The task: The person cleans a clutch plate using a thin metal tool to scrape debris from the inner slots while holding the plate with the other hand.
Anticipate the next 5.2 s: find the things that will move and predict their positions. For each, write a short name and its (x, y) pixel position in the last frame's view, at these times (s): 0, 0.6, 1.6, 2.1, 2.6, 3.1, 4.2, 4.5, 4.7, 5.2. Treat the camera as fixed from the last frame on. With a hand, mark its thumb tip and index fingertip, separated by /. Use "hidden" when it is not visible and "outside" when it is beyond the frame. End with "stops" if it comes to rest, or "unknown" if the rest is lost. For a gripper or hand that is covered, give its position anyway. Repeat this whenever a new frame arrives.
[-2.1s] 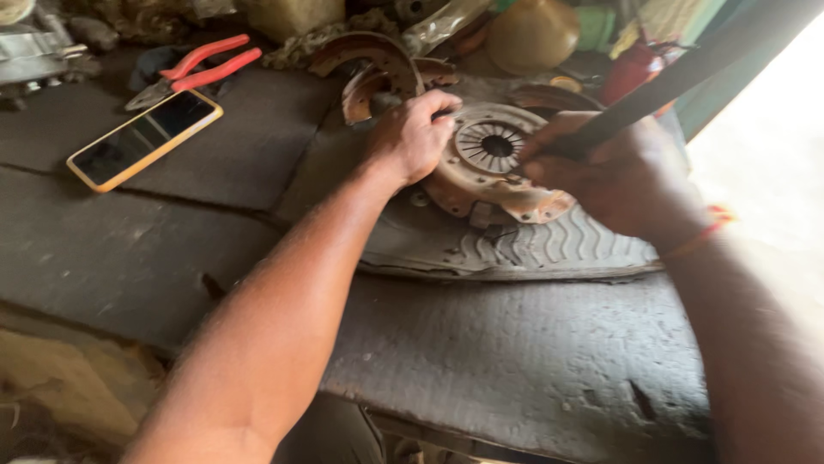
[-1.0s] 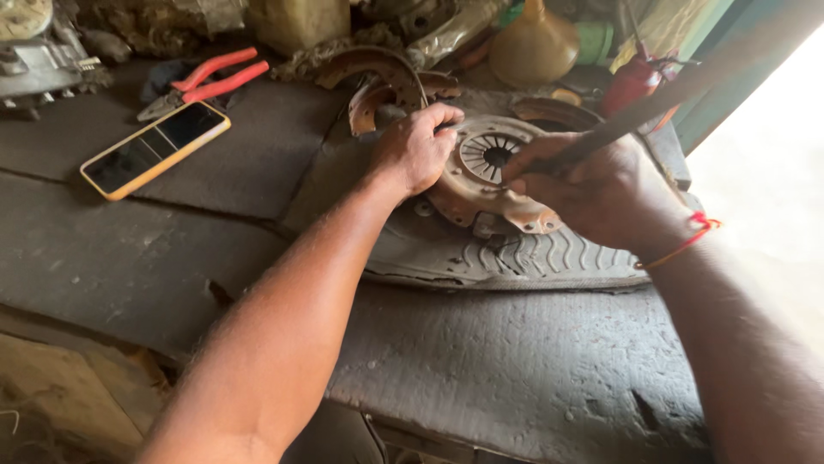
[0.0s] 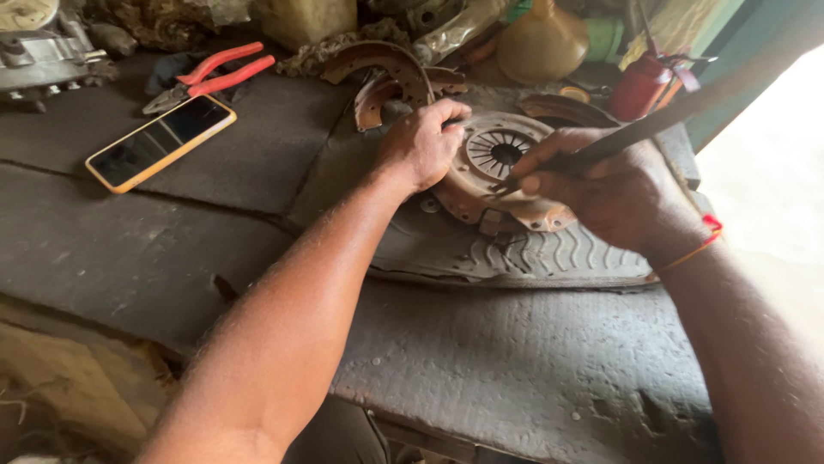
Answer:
round metal clutch pressure plate: (506, 165) (504, 164) (510, 165) (504, 164) (509, 184) (512, 175) (514, 164) stops
long flat metal scraping blade: (659, 121) (667, 118) (683, 108) (598, 79) (532, 115) (554, 67) (666, 94) (672, 92) (691, 61) (654, 71)
left hand: (458, 127)/(463, 110) (460, 126)/(466, 109) (460, 126)/(461, 109) (460, 116)/(457, 120) (494, 205)/(481, 128) (509, 249)/(490, 121) (504, 232)/(477, 113) stops
right hand: (532, 187)/(528, 173) (530, 170)/(526, 157) (595, 133)/(587, 122) (602, 166)/(587, 168) (564, 219)/(597, 203) (563, 186)/(582, 159) (624, 97)/(620, 99) (604, 109)/(604, 110) (579, 128)/(591, 132) (555, 128)/(567, 136)

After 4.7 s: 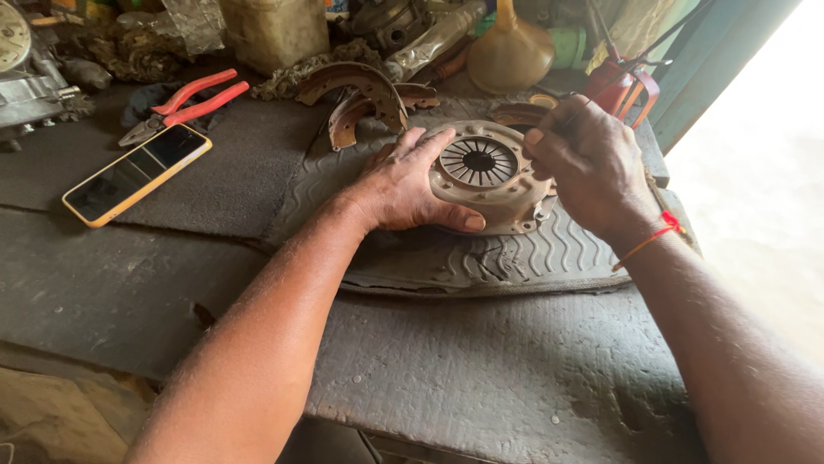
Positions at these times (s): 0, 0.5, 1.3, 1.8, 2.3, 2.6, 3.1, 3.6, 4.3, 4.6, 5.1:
long flat metal scraping blade: (631, 68) (597, 79) (596, 79) (597, 90) (611, 159) (631, 151) (641, 126) (643, 118) (633, 114) (636, 141) (652, 145)
right hand: (536, 136)/(548, 138) (512, 137)/(526, 144) (518, 119)/(532, 130) (511, 144)/(513, 138) (504, 186)/(507, 174) (524, 176)/(531, 165) (520, 179)/(525, 165) (520, 179)/(516, 162) (501, 179)/(490, 162) (523, 187)/(517, 176) (545, 190)/(535, 175)

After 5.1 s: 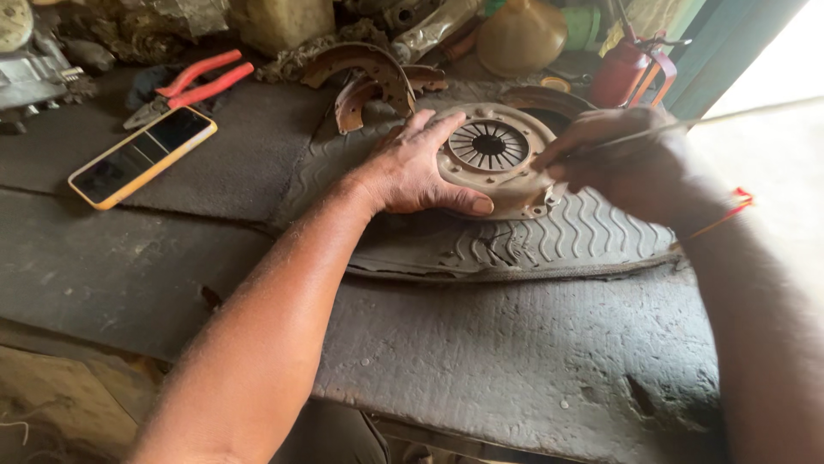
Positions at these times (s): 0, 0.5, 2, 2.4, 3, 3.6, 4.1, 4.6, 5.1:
long flat metal scraping blade: (676, 126) (690, 103) (667, 69) (650, 80) (622, 58) (578, 52) (556, 52) (695, 77) (699, 80)
left hand: (478, 219)/(458, 110) (480, 216)/(459, 108) (476, 221)/(457, 109) (476, 222)/(458, 112) (474, 223)/(457, 112) (473, 223)/(456, 111) (476, 223)/(455, 111) (461, 214)/(460, 116) (457, 210)/(453, 114)
right hand: (559, 173)/(549, 158) (564, 159)/(555, 141) (572, 144)/(556, 125) (580, 109)/(570, 103) (533, 123)/(535, 131) (504, 99)/(551, 142) (488, 96)/(521, 154) (603, 119)/(596, 105) (597, 136)/(605, 120)

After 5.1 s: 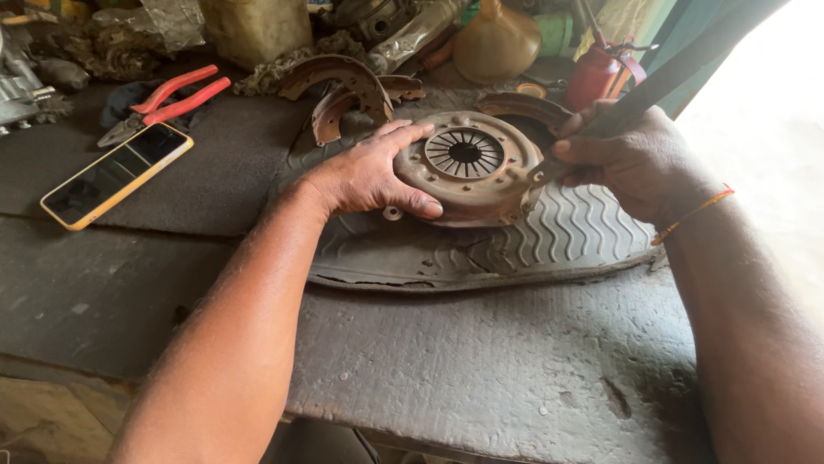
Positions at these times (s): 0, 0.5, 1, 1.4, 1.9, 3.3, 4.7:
long flat metal scraping blade: (657, 85) (645, 86) (640, 89) (645, 93) (637, 87) (664, 91) (678, 76)
left hand: (432, 219)/(426, 124) (432, 217)/(426, 123) (431, 219)/(425, 125) (430, 221)/(425, 127) (433, 219)/(426, 124) (461, 250)/(462, 156) (406, 106)/(378, 114)
right hand: (565, 142)/(572, 126) (552, 148)/(554, 137) (552, 152)/(550, 141) (552, 153)/(554, 145) (541, 157)/(544, 148) (556, 148)/(563, 136) (562, 135)/(561, 126)

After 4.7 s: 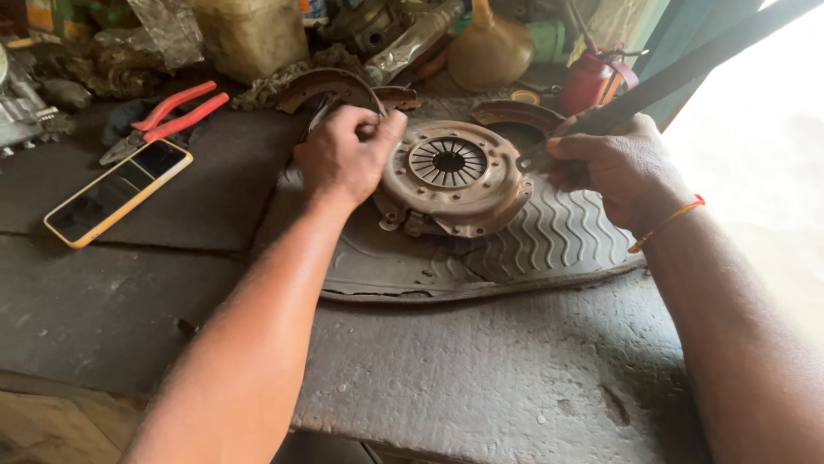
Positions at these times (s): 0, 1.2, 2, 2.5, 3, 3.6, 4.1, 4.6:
long flat metal scraping blade: (669, 80) (655, 92) (596, 117) (563, 141) (578, 131) (613, 78) (572, 76) (547, 96)
left hand: (402, 116)/(375, 124) (418, 143)/(399, 126) (419, 143)/(400, 126) (425, 146)/(407, 129) stops
right hand: (557, 141)/(556, 132) (550, 159)/(549, 147) (544, 151)/(537, 143) (539, 156)/(531, 153) (538, 148)/(532, 146) (534, 132)/(529, 129) (502, 143)/(503, 155) (490, 144)/(497, 163)

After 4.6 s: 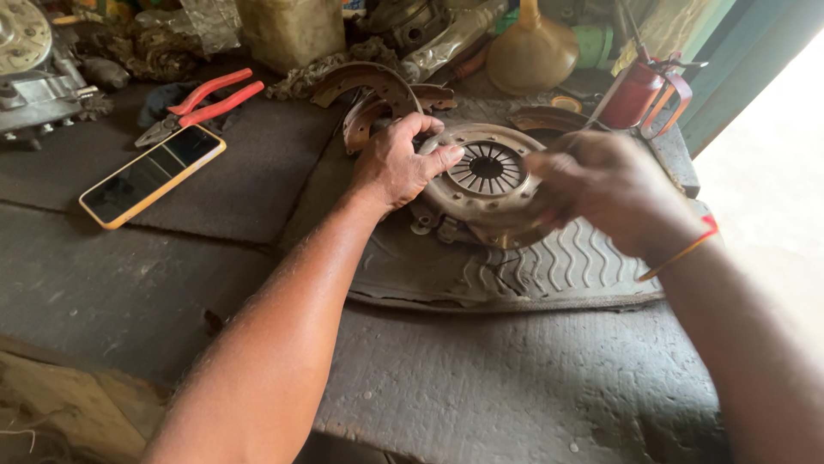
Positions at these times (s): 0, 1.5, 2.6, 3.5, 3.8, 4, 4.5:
long flat metal scraping blade: (601, 106) (609, 104) (582, 114) (618, 95) (612, 107) (605, 106) (616, 122)
right hand: (535, 153)/(538, 173) (518, 164)/(536, 171) (494, 171)/(526, 173) (548, 131)/(542, 128) (535, 147)/(533, 148) (528, 149)/(533, 159) (521, 180)/(519, 167)

